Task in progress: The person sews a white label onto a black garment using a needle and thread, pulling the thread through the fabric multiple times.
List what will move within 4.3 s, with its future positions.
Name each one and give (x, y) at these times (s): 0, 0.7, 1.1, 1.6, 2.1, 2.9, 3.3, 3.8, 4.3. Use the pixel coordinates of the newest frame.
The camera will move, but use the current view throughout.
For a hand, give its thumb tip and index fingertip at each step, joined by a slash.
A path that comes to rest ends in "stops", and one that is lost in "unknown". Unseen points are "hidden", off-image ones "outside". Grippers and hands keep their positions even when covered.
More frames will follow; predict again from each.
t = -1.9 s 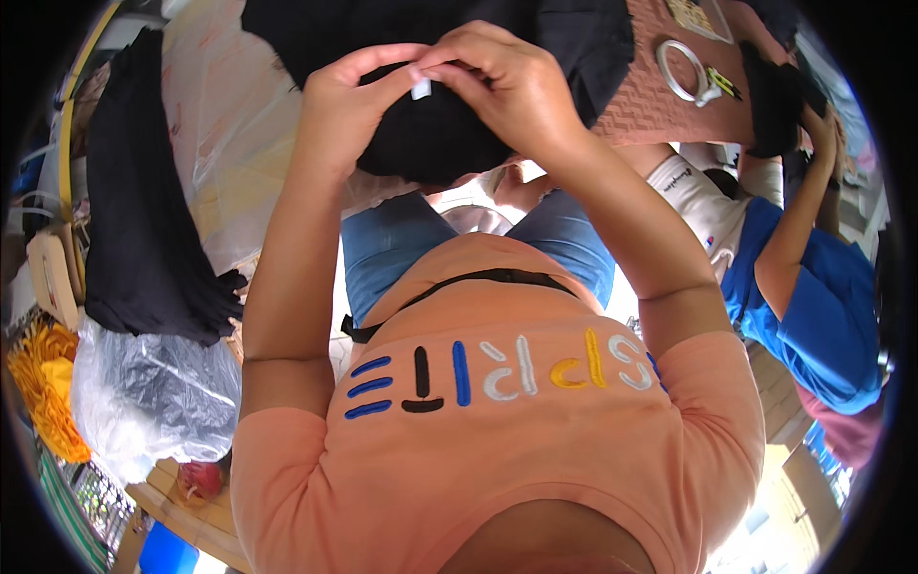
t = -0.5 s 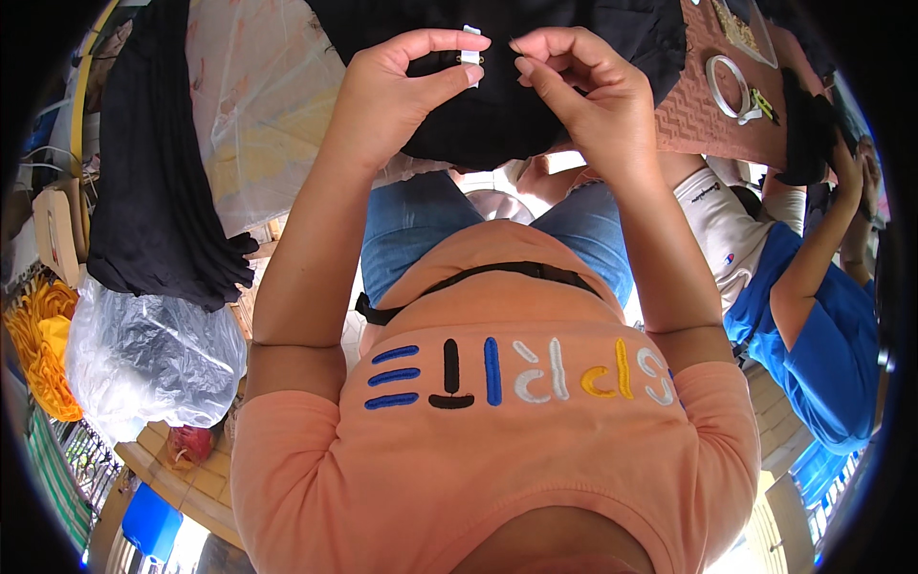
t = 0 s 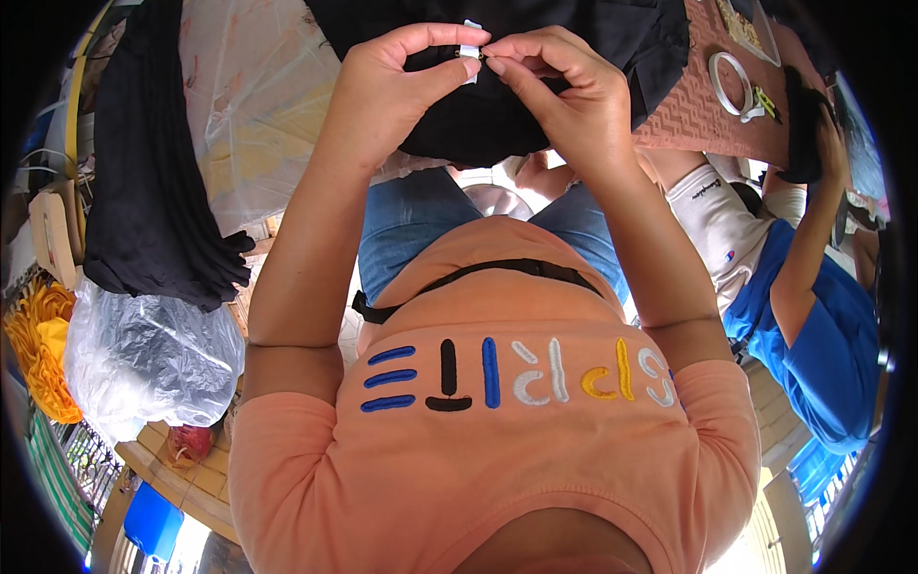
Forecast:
black garment: (485, 98) (482, 98) (488, 84) (485, 88) (471, 99) (481, 104) (482, 106) (481, 101) (466, 102)
left hand: (475, 66)/(477, 40) (469, 66)/(474, 40) (459, 58)/(464, 38) (459, 59)/(470, 38) (442, 76)/(468, 42) (479, 84)/(488, 35) (479, 88)/(491, 39) (473, 80)/(487, 38) (456, 62)/(470, 33)
right hand: (499, 66)/(496, 49) (490, 65)/(484, 48) (524, 48)/(518, 32) (514, 80)/(511, 68) (485, 93)/(483, 76) (490, 80)/(493, 65) (490, 79)/(492, 66) unknown

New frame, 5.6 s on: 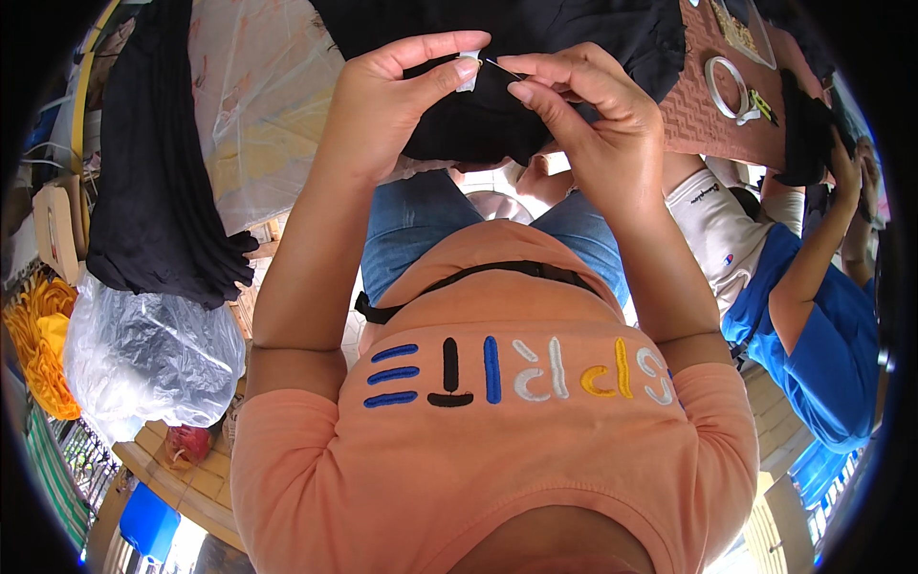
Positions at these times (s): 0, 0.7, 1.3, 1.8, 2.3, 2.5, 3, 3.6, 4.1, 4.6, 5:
black garment: (491, 95) (493, 93) (494, 94) (493, 94) (493, 93) (493, 93) (496, 94) (493, 85) stops
small white label: (468, 67) (474, 64) (475, 67) (474, 67) (473, 66) (475, 66) (479, 71) (477, 51) stops
sewing needle with thread: (503, 69) (499, 63) (500, 66) (499, 66) (499, 66) (499, 66) (501, 71) (496, 23) (502, 38) (508, 53) (497, 66)
right hand: (520, 93)/(507, 71) (538, 87)/(515, 62) stops

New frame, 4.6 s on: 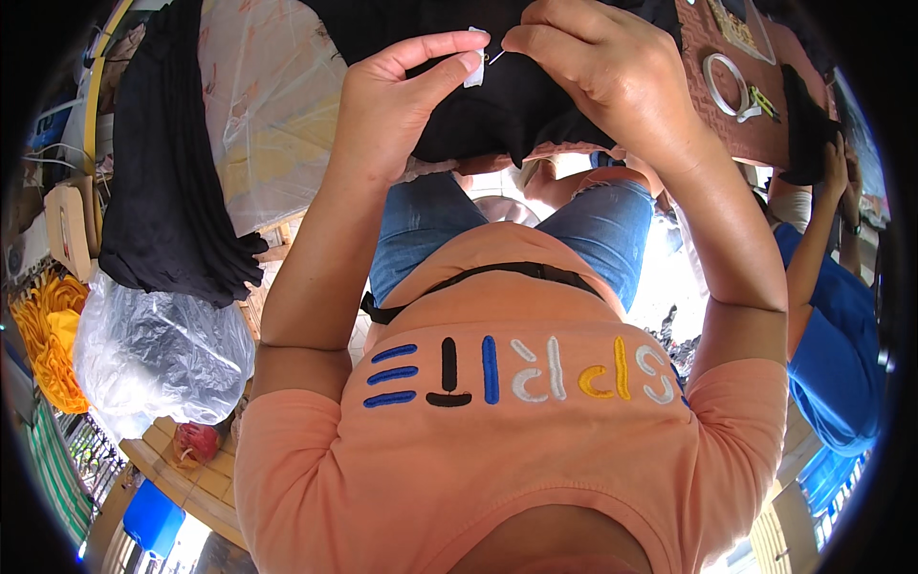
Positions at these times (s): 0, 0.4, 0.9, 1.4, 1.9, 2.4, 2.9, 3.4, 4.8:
black garment: (495, 86) (494, 87) (496, 88) (495, 89) (494, 89) (473, 105) (467, 104) (492, 94) (487, 100)
small white label: (476, 60) (474, 60) (472, 62) (471, 64) (471, 63) (467, 64) (468, 59) (468, 54) (460, 80)
right hand: (547, 58)/(531, 36) (537, 69)/(520, 47) (549, 38)/(537, 23) (527, 23)/(520, 17) (540, 12)/(529, 5) (510, 90)/(495, 84) (516, 112)/(499, 104) (535, 82)/(527, 57) (505, 84)/(486, 68)

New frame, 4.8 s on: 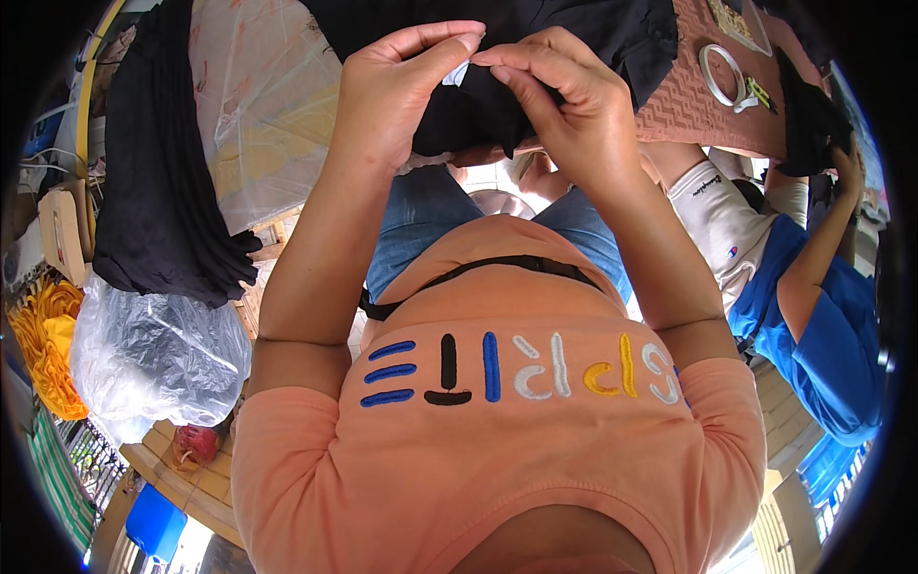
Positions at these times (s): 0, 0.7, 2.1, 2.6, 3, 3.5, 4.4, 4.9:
small white label: (456, 69) (462, 50) (454, 55) (467, 66) (467, 66) (472, 68) (475, 60) (474, 57)
left hand: (466, 42)/(472, 29) (465, 47)/(464, 25) (455, 51)/(455, 30) (461, 59)/(466, 36) (462, 58)/(468, 35) (461, 63)/(472, 38) (474, 56)/(473, 34) (474, 53)/(475, 32)
right hand: (502, 73)/(483, 56) (539, 56)/(527, 39) (520, 73)/(507, 53) (519, 73)/(510, 57) (520, 72)/(512, 57) (516, 72)/(508, 60) (526, 17)/(521, 16) (555, 19)/(561, 6)

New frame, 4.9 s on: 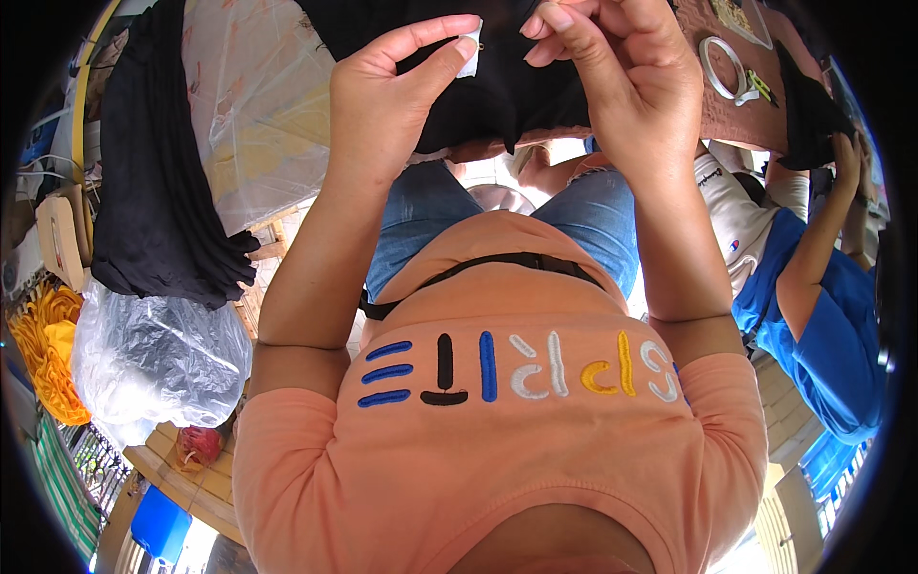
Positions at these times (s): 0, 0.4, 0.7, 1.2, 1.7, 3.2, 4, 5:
black garment: (493, 79) (494, 78) (493, 77) (486, 86) (493, 80) (492, 85) (489, 98) (497, 81)
sewing needle with thread: hidden hidden hidden hidden (527, 43) (495, 49) hidden (512, 52)
right hand: (551, 10)/outside (566, 6)/outside (566, 23)/(573, 11) (543, 50)/(546, 36) (545, 60)/(543, 43) (534, 67)/(519, 49) (507, 53)/(500, 40) (552, 37)/(546, 28)

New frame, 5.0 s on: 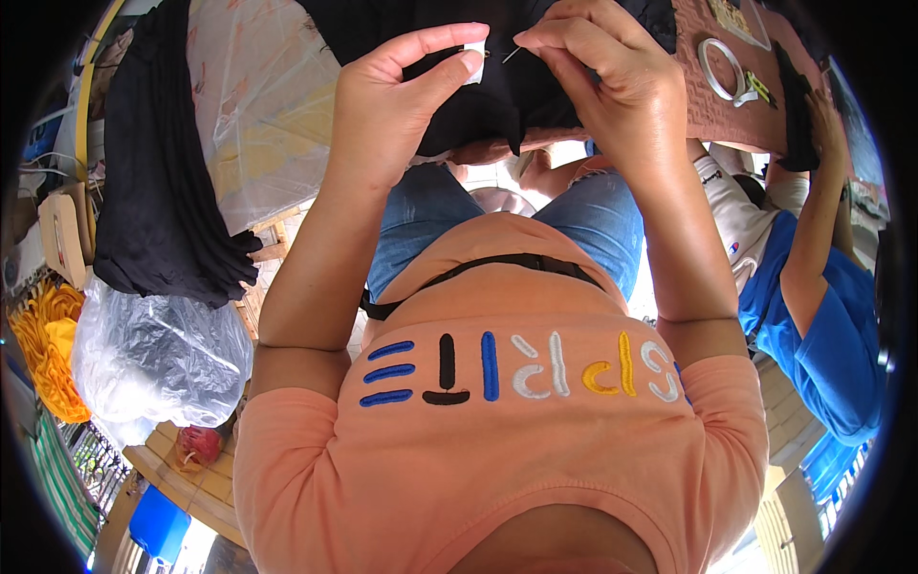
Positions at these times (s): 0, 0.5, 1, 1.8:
sewing needle with thread: (511, 55) (503, 51) (494, 71) hidden
right hand: (549, 40)/(543, 31) (557, 52)/(539, 36) (540, 59)/(530, 46) (543, 25)/(545, 22)

